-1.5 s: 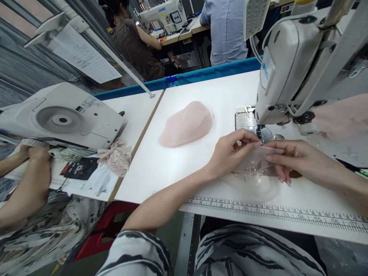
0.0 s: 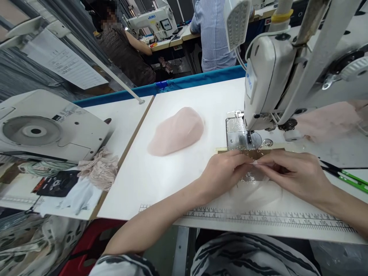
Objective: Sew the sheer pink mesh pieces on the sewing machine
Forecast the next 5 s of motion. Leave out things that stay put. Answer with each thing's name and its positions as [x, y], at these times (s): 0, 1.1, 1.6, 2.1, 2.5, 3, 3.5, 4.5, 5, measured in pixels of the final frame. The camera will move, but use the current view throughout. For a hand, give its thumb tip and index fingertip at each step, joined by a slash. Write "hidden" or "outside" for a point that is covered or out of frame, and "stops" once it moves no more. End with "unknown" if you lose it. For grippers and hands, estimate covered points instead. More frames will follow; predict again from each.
sheer pink mesh piece: [254, 186] [255, 186] [254, 186] [256, 187] [266, 224] [260, 177] [261, 168] stops
left hand: [249, 164]/[254, 165] [251, 162]/[248, 165] [252, 165]/[253, 163] [253, 167]/[251, 168] [274, 206]/[267, 205] [248, 163]/[246, 152] [252, 166]/[252, 157] [254, 162]/[253, 150] [255, 164]/[253, 150]
right hand: [262, 165]/[258, 167] [262, 169]/[259, 170] [264, 170]/[259, 174] [272, 178]/[264, 185] [277, 193]/[284, 199] [255, 153]/[258, 157] [264, 148]/[256, 149] [258, 149]/[247, 140] [260, 150]/[253, 140]

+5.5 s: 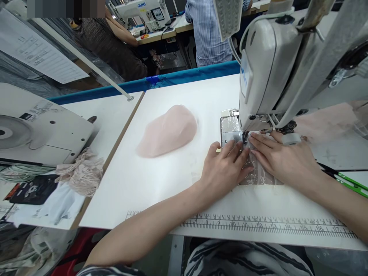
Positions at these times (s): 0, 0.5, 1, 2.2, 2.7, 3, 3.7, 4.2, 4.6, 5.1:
sheer pink mesh piece: [258, 170] [258, 165] [258, 163] [256, 166] [251, 158] [251, 159] [250, 149] stops
left hand: [252, 164]/[249, 149] [251, 164]/[249, 152] [246, 163]/[248, 165] [252, 168]/[243, 173] [245, 176]/[252, 166] [244, 172]/[251, 164] [241, 156]/[249, 146] [241, 161]/[248, 156] [241, 160]/[247, 154] [242, 156]/[247, 152]
right hand: [256, 152]/[244, 141] [261, 154]/[255, 149] [267, 165]/[267, 172] [258, 165]/[262, 167] [270, 165]/[256, 172] [270, 161]/[256, 167] [262, 148]/[252, 151] [261, 156]/[252, 158] [261, 155]/[252, 155] [262, 152]/[252, 151]

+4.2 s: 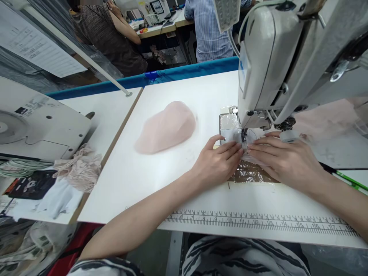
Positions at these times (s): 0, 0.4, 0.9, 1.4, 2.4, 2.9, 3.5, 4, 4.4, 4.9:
sheer pink mesh piece: [246, 146] [246, 144] [246, 144] [246, 144] [243, 144] [243, 153] [243, 148] [245, 149] [244, 147] [245, 145]
left hand: [239, 158]/[246, 153] [239, 157]/[245, 152] [239, 154]/[245, 149] [239, 151]/[244, 146] [230, 144]/[226, 136] [229, 143]/[223, 142] [245, 153]/[244, 144] [249, 164]/[246, 144] stops
right hand: [259, 154]/[250, 155] [259, 152]/[250, 153] [260, 149]/[250, 149] [257, 148]/[251, 146] [257, 145]/[254, 138] [281, 147]/[263, 151] [267, 155]/[250, 156] [268, 151]/[248, 139] [267, 151]/[249, 140] [266, 151]/[251, 142]

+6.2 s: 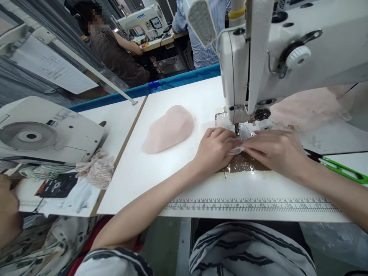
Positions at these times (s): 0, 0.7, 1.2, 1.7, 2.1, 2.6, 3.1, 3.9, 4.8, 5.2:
sheer pink mesh piece: [236, 140] [230, 137] [230, 137] [230, 136] [229, 136] [228, 133] [224, 130] [221, 125] [184, 184] [135, 189]
left hand: [238, 146]/[240, 143] [232, 158]/[237, 148] [232, 159]/[236, 148] [232, 158]/[237, 147] [232, 156]/[237, 144] [230, 157]/[236, 148] [234, 162]/[237, 152] [234, 149]/[235, 138] [175, 160]/[182, 166] [108, 161]/[121, 161]
right hand: [245, 144]/[244, 147] [253, 151]/[241, 153] [253, 151]/[241, 154] [253, 150]/[241, 153] [251, 147]/[242, 149] [246, 151]/[241, 150] [244, 151]/[240, 146] [245, 142]/[242, 136] [199, 172]/[204, 181] [146, 161]/[151, 175]

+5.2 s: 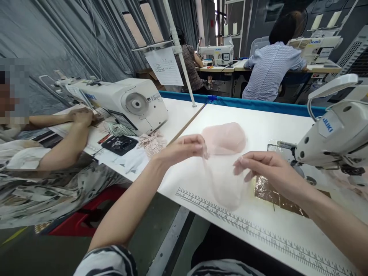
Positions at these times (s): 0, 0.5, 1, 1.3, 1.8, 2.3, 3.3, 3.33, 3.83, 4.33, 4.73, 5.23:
sheer pink mesh piece: [225, 178] [227, 138] [223, 137] stops
sheer pink mesh piece: hidden hidden hidden hidden hidden [349, 173] [310, 229] [307, 228] [301, 223] [304, 221] [306, 225] [324, 235]
left hand: [205, 146]/[203, 149] [231, 120]/[232, 121] [214, 121]/[218, 118] [214, 123]/[214, 125] [331, 203]/[310, 203] [325, 203]/[312, 204] [311, 199]/[309, 197] [311, 198]/[308, 196] [311, 196]/[305, 195] [312, 202]/[313, 195] [310, 195]/[318, 190] [295, 203]/[317, 199]
right hand: [240, 159]/[234, 172] [247, 132]/[244, 127] [251, 143]/[249, 134] [300, 191]/[286, 184] outside/[361, 167] [360, 167]/[342, 163] [341, 212]/[336, 222] [349, 203]/[341, 210] outside unknown

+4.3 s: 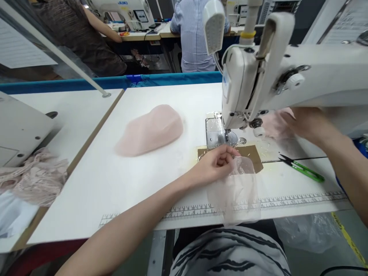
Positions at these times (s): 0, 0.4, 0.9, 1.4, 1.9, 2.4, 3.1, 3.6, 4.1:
sheer pink mesh piece: [233, 188] [234, 192] [244, 195] [242, 190] [243, 204] [232, 208] [238, 190] [235, 188] [233, 191]
left hand: [237, 168]/[239, 160] [233, 163]/[240, 154] [224, 176]/[239, 164] [242, 212]/[250, 182] [249, 195]/[244, 164] [233, 169]/[237, 156] [233, 162]/[229, 152] [230, 158]/[228, 159] [230, 158]/[229, 160]

